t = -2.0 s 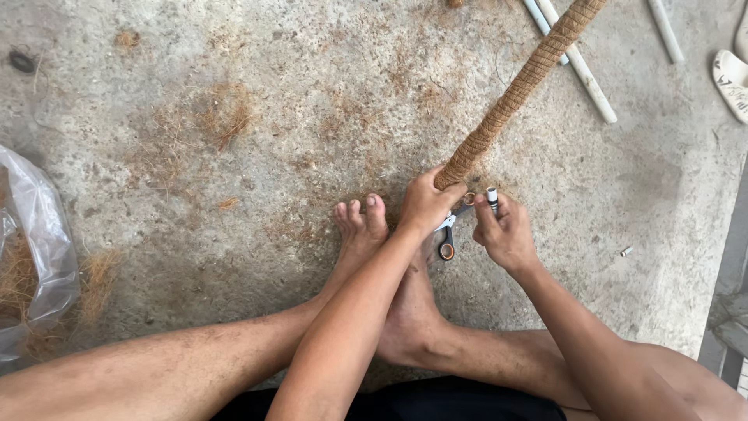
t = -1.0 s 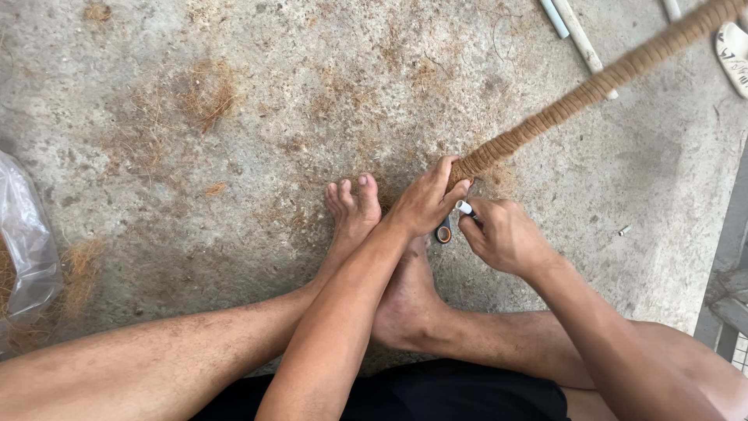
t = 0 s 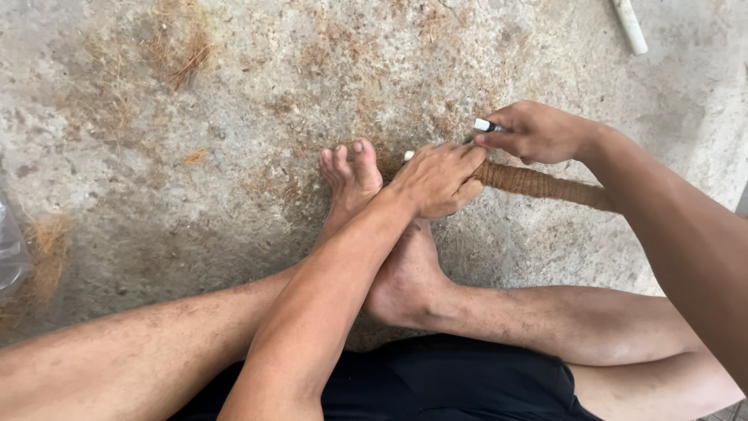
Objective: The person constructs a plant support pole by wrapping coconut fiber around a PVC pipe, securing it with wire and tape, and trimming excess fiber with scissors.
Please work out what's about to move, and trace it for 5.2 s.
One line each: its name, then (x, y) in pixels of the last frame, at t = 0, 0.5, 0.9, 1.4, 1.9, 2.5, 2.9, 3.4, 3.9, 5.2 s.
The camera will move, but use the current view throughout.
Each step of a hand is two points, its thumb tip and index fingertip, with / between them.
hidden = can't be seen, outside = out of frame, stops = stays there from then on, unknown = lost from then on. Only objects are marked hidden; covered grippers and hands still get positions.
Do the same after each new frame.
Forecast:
coconut fiber wrapped pole with elbow fitting: (567, 192) (589, 294) (582, 323) (644, 157) outside (683, 73) (618, 214) (590, 309) (643, 21) (577, 329)
small white tube spool of black wire: (490, 126) (520, 186) (571, 181) (527, 69) (472, 130) (473, 113) (506, 73) (550, 137) (512, 148) (523, 138)
left hand: (473, 184)/(476, 162) (506, 264)/(503, 203) (510, 245)/(504, 209) (441, 97)/(459, 120) (405, 50)/(416, 100) (454, 84)/(436, 128) (475, 160)/(468, 152) (466, 194)/(477, 181) (423, 100)/(443, 116) (454, 201)/(470, 183)
right hand: (480, 141)/(497, 159) (510, 201)/(524, 221) (556, 185)/(574, 215) (508, 73)/(511, 100) (455, 130)/(469, 147) (472, 120)/(475, 111) (489, 103)/(496, 128) (528, 147)/(549, 176) (498, 146)/(493, 178) (504, 150)/(522, 185)

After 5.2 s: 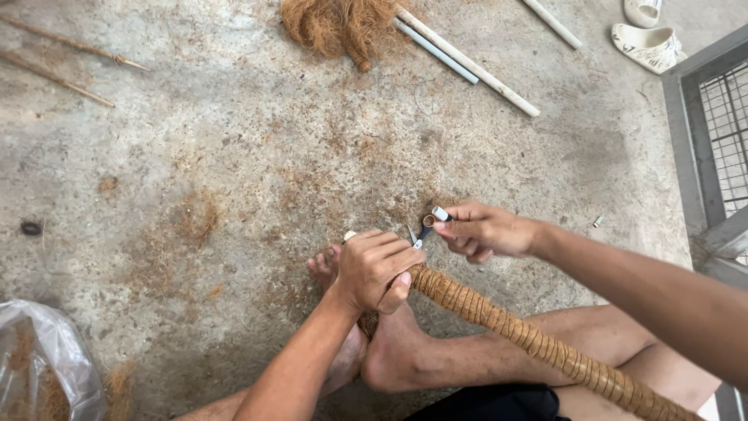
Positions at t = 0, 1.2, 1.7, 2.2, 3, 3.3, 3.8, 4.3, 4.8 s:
coconut fiber wrapped pole with elbow fitting: (520, 333) (538, 191) (530, 322) (510, 140) (557, 190) (530, 319) (509, 343) (463, 137) (398, 110)
small white tube spool of black wire: (444, 215) (420, 226) (447, 214) (437, 207) (405, 219) (420, 230) (448, 263) (428, 220) (405, 205)
left hand: (408, 273)/(418, 257) (400, 220)/(401, 228) (415, 265)/(426, 254) (367, 198)/(398, 210) (391, 221)/(400, 222) (406, 259)/(409, 254) (411, 272)/(420, 269) (393, 216)/(408, 225) (375, 198)/(387, 207)
right hand: (436, 227)/(457, 244) (420, 235)/(433, 235) (440, 226)/(462, 240) (423, 212)/(435, 231) (405, 232)/(411, 218) (414, 242)/(426, 253) (438, 268)/(432, 277) (414, 215)/(407, 222) (396, 205)/(387, 210)

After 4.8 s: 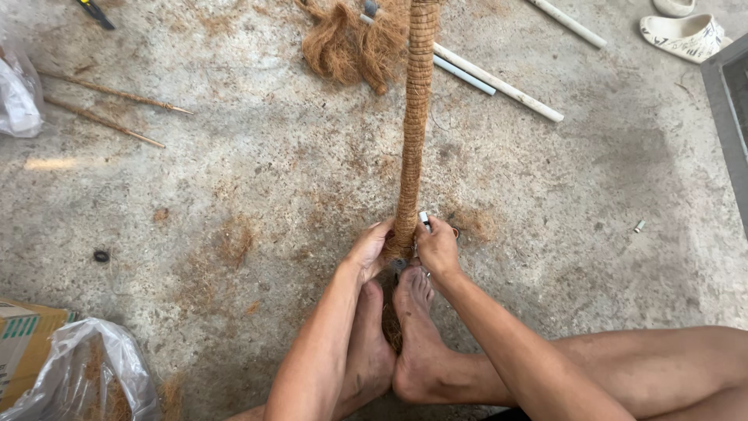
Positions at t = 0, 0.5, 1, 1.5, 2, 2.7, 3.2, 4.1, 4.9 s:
coconut fiber wrapped pole with elbow fitting: (414, 129) (373, 141) (382, 140) (363, 139) (336, 139) (286, 184) (333, 142) (307, 86) (258, 121)
small white tube spool of black wire: (425, 221) (423, 217) (439, 234) (401, 228) (381, 223) (362, 236) (344, 246) (340, 223) (336, 241)
left hand: (395, 216)/(409, 224) (383, 209)/(401, 222) (379, 213)/(382, 227) (362, 221)/(373, 227) (368, 231)/(379, 215) (366, 244)/(364, 236) (344, 251)/(339, 249) (332, 238)/(355, 247) (340, 233)/(335, 252)
right hand: (416, 222)/(408, 227) (413, 218)/(408, 223) (428, 232)/(427, 242) (404, 233)/(396, 232) (383, 233)/(382, 211) (380, 258)/(365, 218) (375, 240)/(377, 227) (373, 232)/(384, 207) (366, 237)/(376, 205)

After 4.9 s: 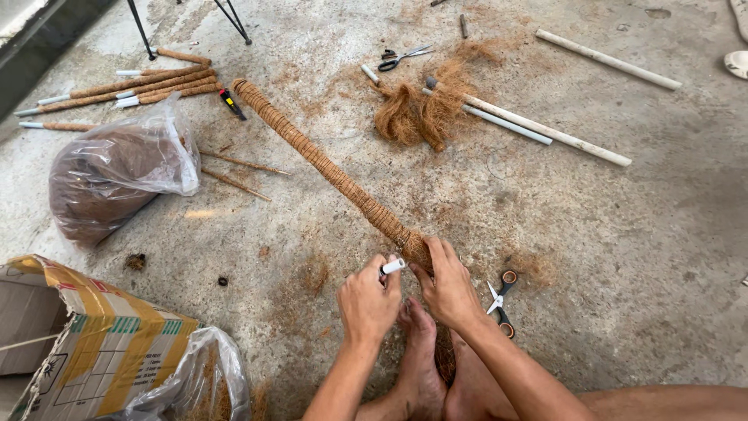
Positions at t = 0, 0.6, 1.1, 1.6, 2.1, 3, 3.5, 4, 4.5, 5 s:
coconut fiber wrapped pole with elbow fitting: (334, 175) (273, 246) (184, 389) outside (243, 264) (273, 230) (327, 191) (369, 198) (379, 191) (379, 191)
small white tube spool of black wire: (389, 269) (459, 255) (414, 205) (434, 230) (401, 227) (420, 278) (360, 259) (395, 258) (383, 247) (348, 243)
left hand: (392, 262)/(388, 278) (455, 266)/(439, 273) (424, 224)/(405, 235) (435, 244)/(422, 251) (392, 233)/(376, 226) (400, 265)/(396, 265) (367, 254)/(368, 270) (402, 260)/(398, 273) (393, 242)/(403, 248) (356, 233)/(364, 248)
right hand: (415, 267)/(425, 241) (417, 286)/(411, 271) (407, 317)/(391, 304) (391, 328)/(376, 317) (395, 303)/(393, 271) (408, 284)/(409, 260) (404, 271)/(408, 259) (424, 260)/(425, 259) (519, 305)/(509, 271) (520, 346)/(517, 297)

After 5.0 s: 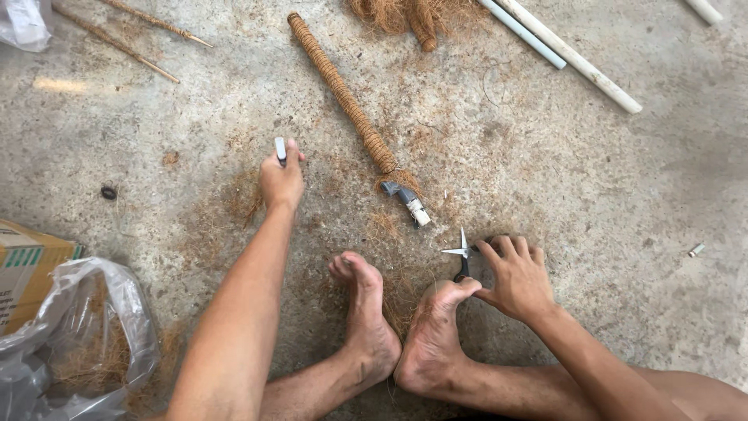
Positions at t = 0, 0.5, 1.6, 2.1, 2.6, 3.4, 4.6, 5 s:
coconut fiber wrapped pole with elbow fitting: (353, 112) (353, 112) (353, 112) (353, 112) (389, 140) hidden hidden hidden
small white tube spool of black wire: (280, 152) (371, 101) (377, 108) (109, 259) hidden hidden hidden hidden
black scissors with orange-lined handles: (464, 254) (463, 239) (451, 175) (666, 215) (488, 271) hidden hidden hidden
left hand: (292, 138)/(303, 159) (390, 98)/(386, 130) (395, 112)/(381, 140) (339, 143)/(389, 133) (411, 172)/(419, 129) unknown
right hand: (473, 293)/(481, 241) (466, 253)/(479, 245) (448, 200)/(459, 183) (646, 224)/(654, 220) (458, 290)/(461, 266) outside/(706, 219) (679, 346)/(617, 263) (646, 341)/(590, 220)

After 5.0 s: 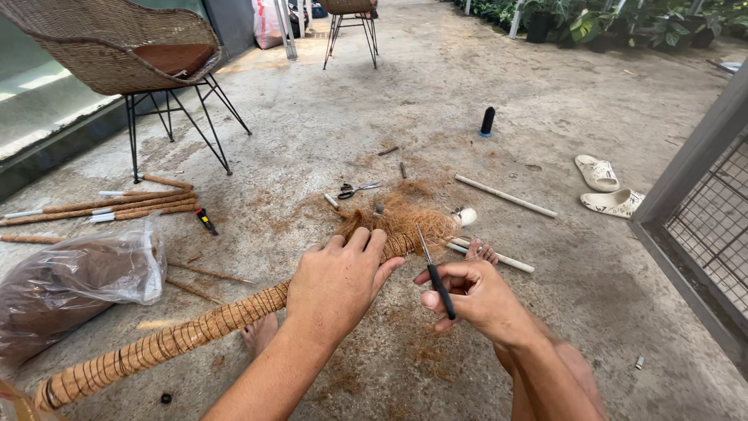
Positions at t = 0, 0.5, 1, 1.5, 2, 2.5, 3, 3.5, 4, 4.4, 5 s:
coconut fiber wrapped pole with elbow fitting: (271, 301) (267, 293) (270, 296) (277, 288) (271, 287) (279, 289) (291, 294) stops
black scissors with orange-lined handles: (435, 275) (436, 278) (429, 280) (429, 277) (424, 286) (422, 276) (421, 260) (424, 265) (422, 265) (422, 266) (423, 271)
left hand: (400, 265)/(372, 244) (395, 263)/(371, 225) (388, 271)/(372, 238) (387, 275)/(375, 237) (392, 273)/(365, 251) (392, 264)/(368, 236) (392, 253)/(373, 231) (390, 257)/(375, 227) (372, 266)/(378, 239) (362, 259)/(362, 229) (363, 261)/(366, 241)
right hand: (423, 300)/(420, 287) (428, 307)/(428, 303) (416, 311)/(418, 298) (415, 307)/(426, 306) (410, 312)/(424, 315) (405, 308)/(432, 314) (410, 289)/(433, 263) (413, 295)/(435, 284) (399, 300)/(429, 275) (404, 294)/(430, 300) (402, 288)/(418, 299)

